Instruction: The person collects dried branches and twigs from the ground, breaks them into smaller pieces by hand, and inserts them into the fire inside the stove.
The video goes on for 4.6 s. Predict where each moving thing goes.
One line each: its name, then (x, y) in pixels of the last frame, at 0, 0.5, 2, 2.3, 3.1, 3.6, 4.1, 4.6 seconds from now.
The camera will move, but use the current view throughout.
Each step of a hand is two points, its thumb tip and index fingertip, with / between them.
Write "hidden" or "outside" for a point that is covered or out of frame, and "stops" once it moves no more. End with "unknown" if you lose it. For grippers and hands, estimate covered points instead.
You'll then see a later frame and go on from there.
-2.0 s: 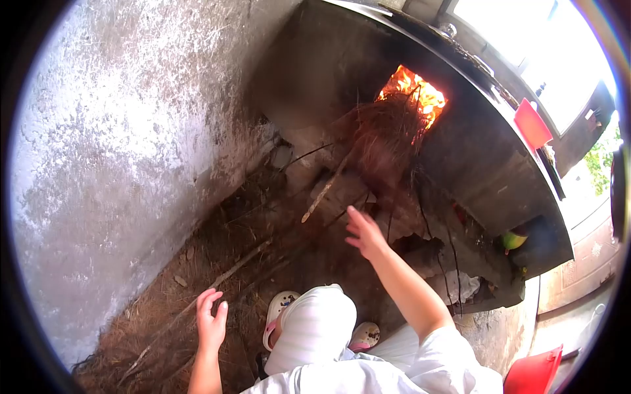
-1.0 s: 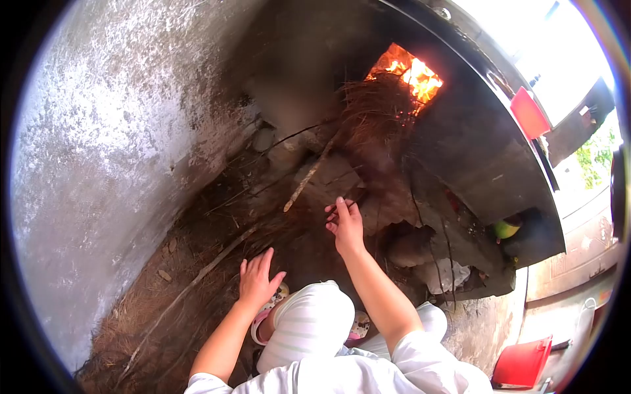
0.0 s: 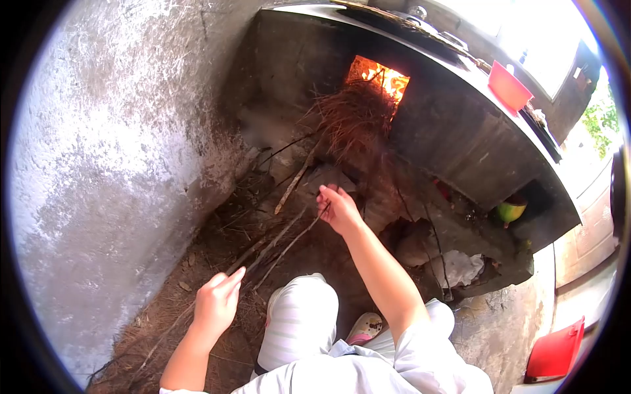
thin dark twigs: (281, 238) (284, 201) (330, 194) (352, 189) (371, 225) hidden hidden hidden
left hand: (238, 286)/(243, 270) (269, 210)/(274, 200) (328, 198)/(326, 182) (278, 240)/(278, 232) (227, 311)/(233, 319) (212, 334)/(200, 321) (221, 335)/(217, 336) (207, 345)/(204, 346)
right hand: (323, 187)/(325, 187) (336, 194)/(350, 184) (335, 171)/(331, 180) (356, 156)/(350, 163) (366, 203)/(371, 197) (436, 153)/(431, 141) (412, 170)/(407, 143) (345, 257)/(336, 234)

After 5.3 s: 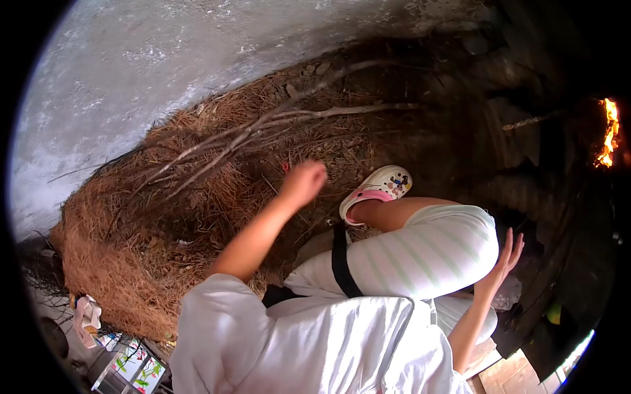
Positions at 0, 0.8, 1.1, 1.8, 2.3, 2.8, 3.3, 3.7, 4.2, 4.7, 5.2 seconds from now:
long crooked forked branch: (266, 118) (266, 118) (266, 118) (266, 118) (266, 118) (275, 123) (275, 134) (270, 129) (152, 64) (179, 108) (217, 132)
small thin twig: hidden (388, 157) (524, 229) hidden (610, 164) hidden hidden hidden hidden hidden hidden
left hand: (323, 179)/(322, 168) (378, 162)/(386, 154) (503, 226)/(521, 222) (413, 145)/(416, 134) (306, 140)/(299, 120) (290, 127)/(280, 124) (299, 134)/(294, 123) (297, 130)/(288, 116) (183, 53)/(189, 42) (158, 122)/(156, 106) (252, 168)/(248, 156)
right hand: (486, 246)/(513, 230) (509, 228)/(517, 212) (538, 239)/(535, 232) unknown

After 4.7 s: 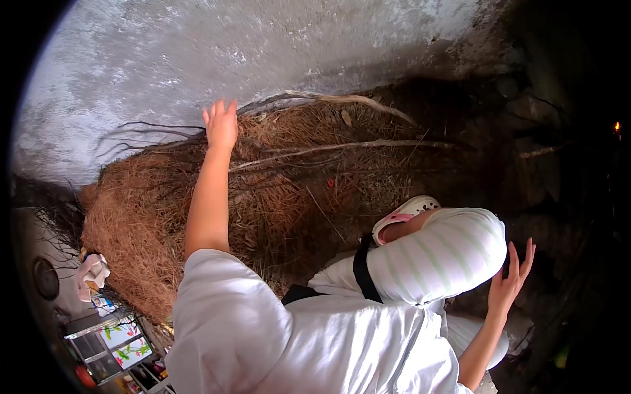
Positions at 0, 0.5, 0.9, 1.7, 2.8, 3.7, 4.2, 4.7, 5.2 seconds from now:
long crooked forked branch: (251, 106) (281, 137) stops
dark forked twiggy branch: hidden (311, 170) (298, 174) (329, 183) (505, 187) (494, 135) (520, 117) (542, 118) (612, 184)
left hand: (232, 111)/(233, 99) (301, 176)/(299, 165) (295, 185)/(293, 179) (326, 191)/(326, 179) (490, 223)/(509, 181) (473, 124)/(463, 114) (489, 65)/(486, 67) (553, 42)/(541, 14) (567, 118)/(561, 94)
right hand: (505, 263)/(514, 244) (493, 262)/(506, 246) (492, 264)/(503, 248) (415, 199)/(403, 163) (580, 264)/(585, 252) (541, 240)/(565, 218) (532, 214)/(559, 202) (531, 197)/(576, 182) (600, 208)/(606, 201)

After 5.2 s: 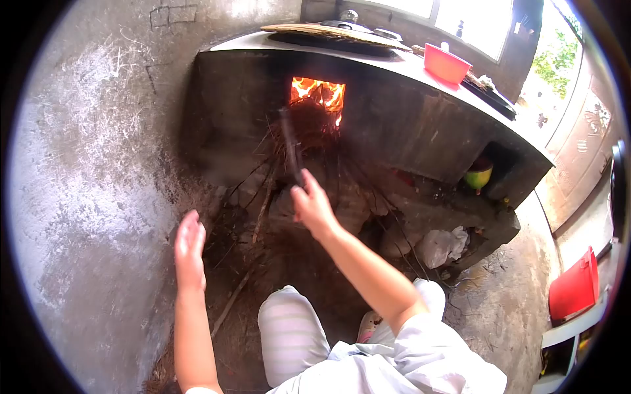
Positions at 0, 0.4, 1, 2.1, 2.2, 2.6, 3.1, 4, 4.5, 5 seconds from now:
dark forked twiggy branch: (293, 156) (331, 118) (330, 116) hidden hidden hidden hidden hidden hidden hidden
long gray-brown stick: hidden hidden hidden (221, 362) (217, 360) (215, 372) (205, 374) (89, 336) (88, 280) (131, 233)
left hand: (199, 227)/(194, 213) (255, 348)/(254, 349) (252, 359)/(251, 361) (223, 369)/(219, 367) (219, 364)/(215, 362) (222, 353)/(223, 354) (191, 346)/(193, 343) unknown
right hand: (292, 190)/(301, 169) (323, 130)/(335, 127) (328, 129)/(331, 133) (243, 335)/(226, 332) (234, 374)/(220, 369) outside (211, 379)/(209, 377) (190, 352)/(181, 337) (169, 335)/(158, 326) (175, 293)/(182, 302)

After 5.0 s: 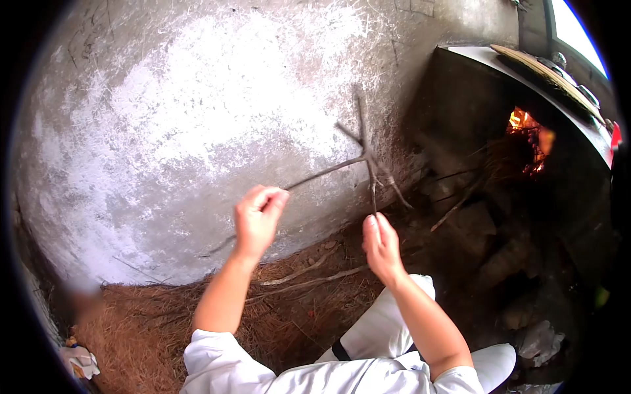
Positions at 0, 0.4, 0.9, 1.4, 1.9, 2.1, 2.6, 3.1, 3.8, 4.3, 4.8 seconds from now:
long gray-brown stick: (366, 158) (397, 157) (362, 171) (390, 116) (518, 162) (519, 206) (480, 281) (458, 298) (463, 334) (460, 343) (463, 336)
left hand: (287, 194)/(286, 195) (245, 193)/(248, 197) (352, 172)/(362, 173) (378, 130)/(386, 126) (447, 230)/(441, 168) (442, 244)/(453, 218) (449, 273)/(464, 253) (454, 302)/(476, 288) (381, 262)/(404, 269) (382, 266)/(411, 265) (368, 255)/(394, 254)
right hand: (367, 220)/(364, 230) (405, 209)/(403, 219) (390, 210)/(395, 187) (382, 179)/(397, 155) (508, 172)/(495, 164) (515, 210)/(504, 201) (516, 312)/(522, 329) (486, 356)/(493, 332) (465, 341)/(467, 343) (461, 346)/(463, 348) (462, 317)/(470, 317)

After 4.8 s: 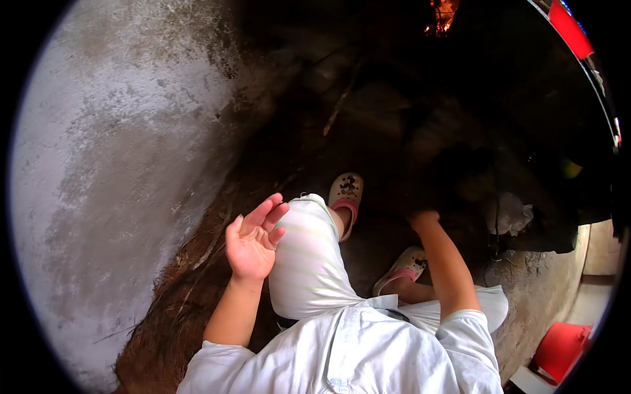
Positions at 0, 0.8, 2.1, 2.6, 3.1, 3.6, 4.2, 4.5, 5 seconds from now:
long gray-brown stick: (419, 232) (420, 221) (196, 100) (303, 62) (456, 106) (427, 10) stops
slender dark twig: hidden hidden hidden hidden hidden hidden (491, 193) (462, 158) (460, 160)
left hand: (237, 215)/(268, 198) (199, 232)/(231, 208) (155, 162)/(157, 148) (304, 89)/(305, 74) (382, 137)/(390, 123) (386, 131)/(393, 123) (385, 132)/(390, 124) (390, 136)/(392, 133) (388, 138)/(390, 133)
right hand: (407, 210)/(417, 206) (423, 229)/(429, 225) (304, 201)/(303, 181) (344, 183)/(361, 142) (442, 111)/(443, 110) (430, 20)/(444, 23) (487, 154)/(488, 161) (455, 168)/(462, 150) (459, 169)/(461, 153)

